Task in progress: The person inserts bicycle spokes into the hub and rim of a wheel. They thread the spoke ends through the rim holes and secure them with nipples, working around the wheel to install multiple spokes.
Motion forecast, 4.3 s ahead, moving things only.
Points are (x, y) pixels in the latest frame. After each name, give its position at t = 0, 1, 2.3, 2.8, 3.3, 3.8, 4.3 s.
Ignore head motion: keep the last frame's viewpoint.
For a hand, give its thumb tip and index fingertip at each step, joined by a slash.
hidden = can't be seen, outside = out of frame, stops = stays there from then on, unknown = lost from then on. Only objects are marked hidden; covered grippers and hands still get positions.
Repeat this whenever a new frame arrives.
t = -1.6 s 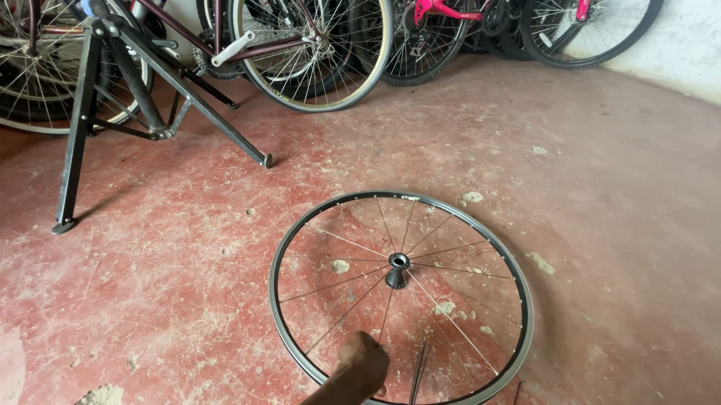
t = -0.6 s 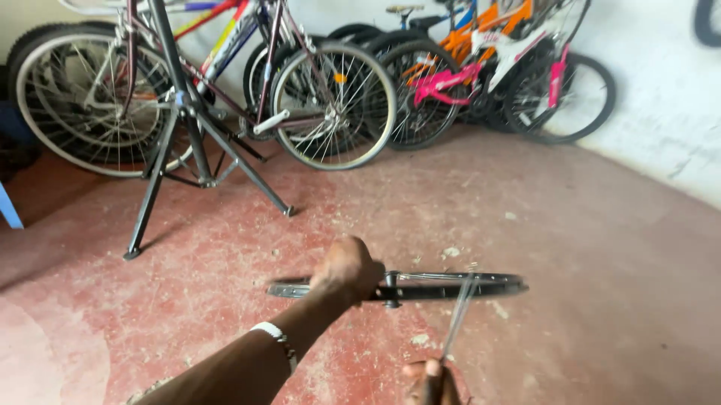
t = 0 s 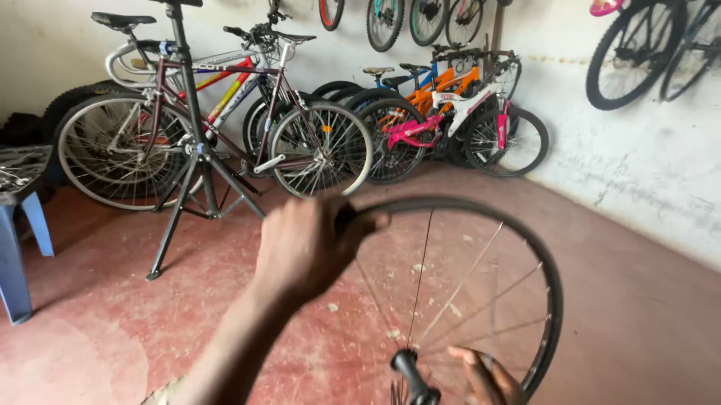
black bicycle wheel with hub: (411, 366) (428, 399) outside outside outside outside outside
bunch of loose spokes: hidden (566, 304) (525, 398) (502, 384) outside outside (476, 370)
single metal spoke: hidden hidden hidden hidden outside outside (604, 401)
left hand: (383, 220)/(335, 245) (495, 296)/(519, 353) (505, 349)/(521, 370) (475, 347)/(501, 370) (455, 351)/(496, 392) (465, 343)/(493, 375) (472, 337)/(484, 359)
right hand: (472, 362)/(453, 359) (501, 345)/(472, 367) outside (559, 395)/outside (606, 381)/(565, 354) (542, 377)/(516, 395) (512, 387)/outside

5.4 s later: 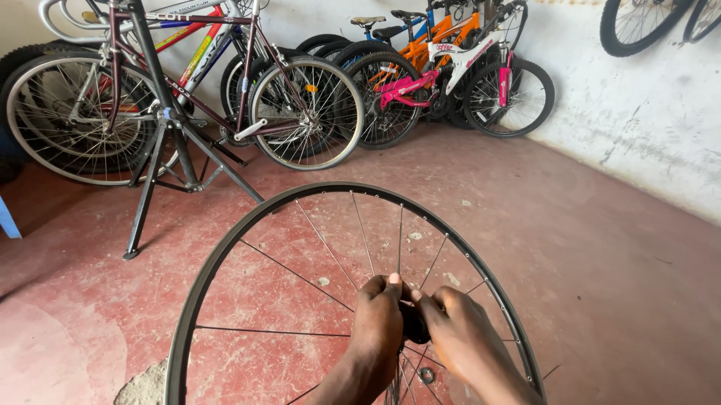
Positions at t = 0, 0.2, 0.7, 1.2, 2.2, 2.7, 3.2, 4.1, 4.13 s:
black bicycle wheel with hub: (372, 331) (369, 331) (369, 330) (384, 321) (380, 321) (389, 313) (393, 306) (394, 329) (393, 328)
bunch of loose spokes: (398, 304) (396, 304) (380, 278) (375, 279) (381, 295) (373, 290) (382, 303) (395, 342) (395, 339)
left hand: (392, 276)/(409, 292) (390, 279)/(408, 290) (371, 274)/(374, 279) (370, 272)/(397, 286) (374, 253)/(398, 296) (398, 287)/(405, 288) (402, 292)/(407, 278) (418, 296)/(425, 299) (416, 296)/(423, 300)
right hand: (418, 296)/(430, 330) (417, 304)/(434, 332) (388, 293)/(408, 333) (398, 263)/(405, 296) (424, 249)/(415, 255) (417, 266)/(414, 260) (416, 265)/(409, 276) (421, 263)/(415, 279) (418, 264)/(413, 281)

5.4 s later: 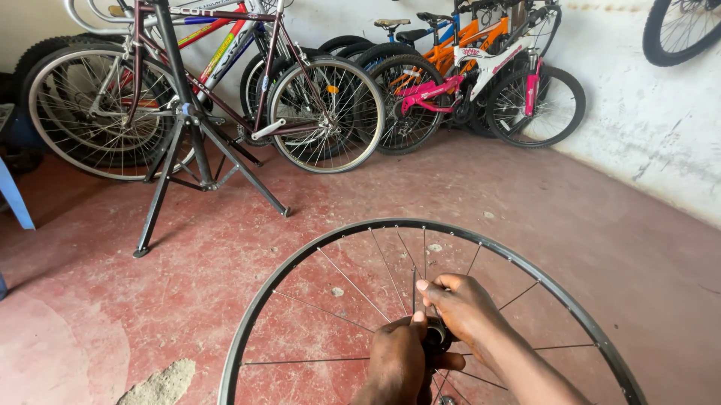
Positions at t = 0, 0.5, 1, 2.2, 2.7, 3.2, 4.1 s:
black bicycle wheel with hub: (430, 354) (431, 352) (436, 353) (415, 346) (350, 302) (342, 305) (336, 321)
bunch of loose spokes: (415, 332) (419, 330) (418, 332) (410, 328) (362, 290) (346, 297) (352, 308)
single metal spoke: (427, 287) (431, 282) (431, 278) (436, 267) (449, 289) (452, 293) (424, 311)
left hand: (408, 314)/(443, 328) (421, 319)/(443, 326) (418, 317)/(442, 325) (421, 320)/(432, 322) (370, 289)/(365, 278) (358, 293)/(352, 281) (366, 308)/(361, 302)
right hand: (422, 286)/(429, 309) (427, 277)/(425, 299) (431, 278)/(426, 297) (435, 267)/(436, 290) (443, 279)/(462, 299) (445, 284)/(468, 307) (422, 305)/(442, 322)

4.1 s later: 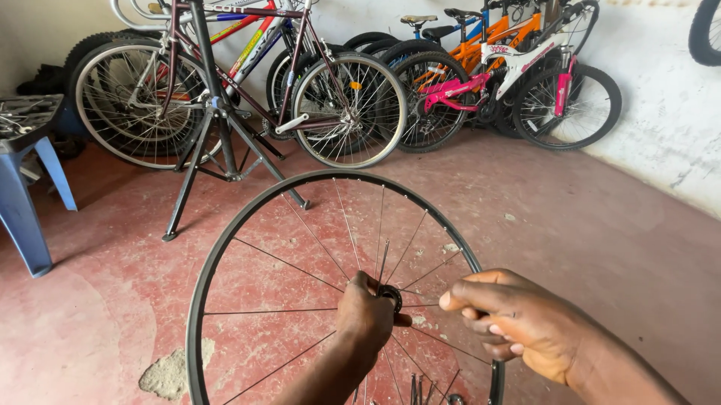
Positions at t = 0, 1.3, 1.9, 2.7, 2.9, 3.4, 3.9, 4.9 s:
black bicycle wheel with hub: (360, 309) (406, 330) (426, 340) (428, 344) (429, 348) (435, 341) (449, 335) (395, 320)
bunch of loose spokes: (376, 298) (420, 313) (426, 325) (424, 318) (424, 318) (424, 322) (430, 350) (380, 342)
single metal spoke: (451, 304) (449, 297) (440, 274) (442, 286) (443, 288) (443, 286) (489, 275) hidden
left hand: (390, 299)/(385, 293) (433, 321)/(426, 309) (449, 321)/(441, 314) (436, 332)/(441, 326) (438, 332)/(443, 327) (439, 336)/(440, 319) (453, 372)/(450, 360) (398, 365)/(406, 353)
right hand: (449, 298)/(468, 316) (425, 292)/(438, 315) (439, 273)/(431, 286) (441, 283)/(433, 304) (442, 285)/(435, 304) (440, 283)/(434, 300) (488, 232)/(485, 271) (473, 229)/(456, 270)

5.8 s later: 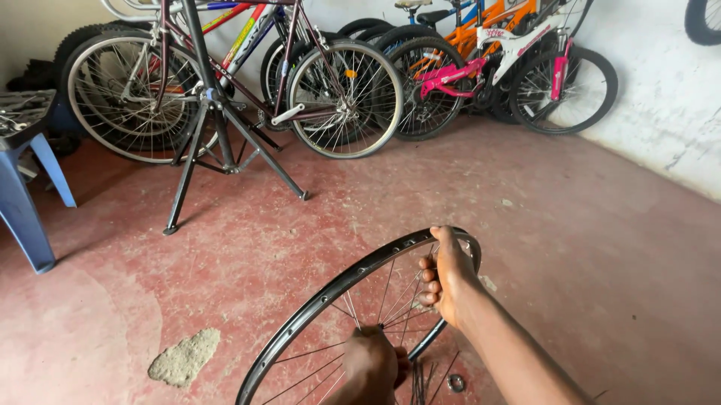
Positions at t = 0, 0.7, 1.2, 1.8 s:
black bicycle wheel with hub: (363, 332) (373, 312) (375, 312) (384, 315)
bunch of loose spokes: (355, 321) (373, 306) (372, 254) (369, 243)
left hand: (371, 330)/(381, 330) (381, 280)/(406, 314) (394, 231)/(411, 253) (393, 255)/(399, 253)
right hand: (439, 229)/(425, 263) (438, 225)/(420, 256) (419, 228)/(403, 258) (418, 227)/(402, 256)

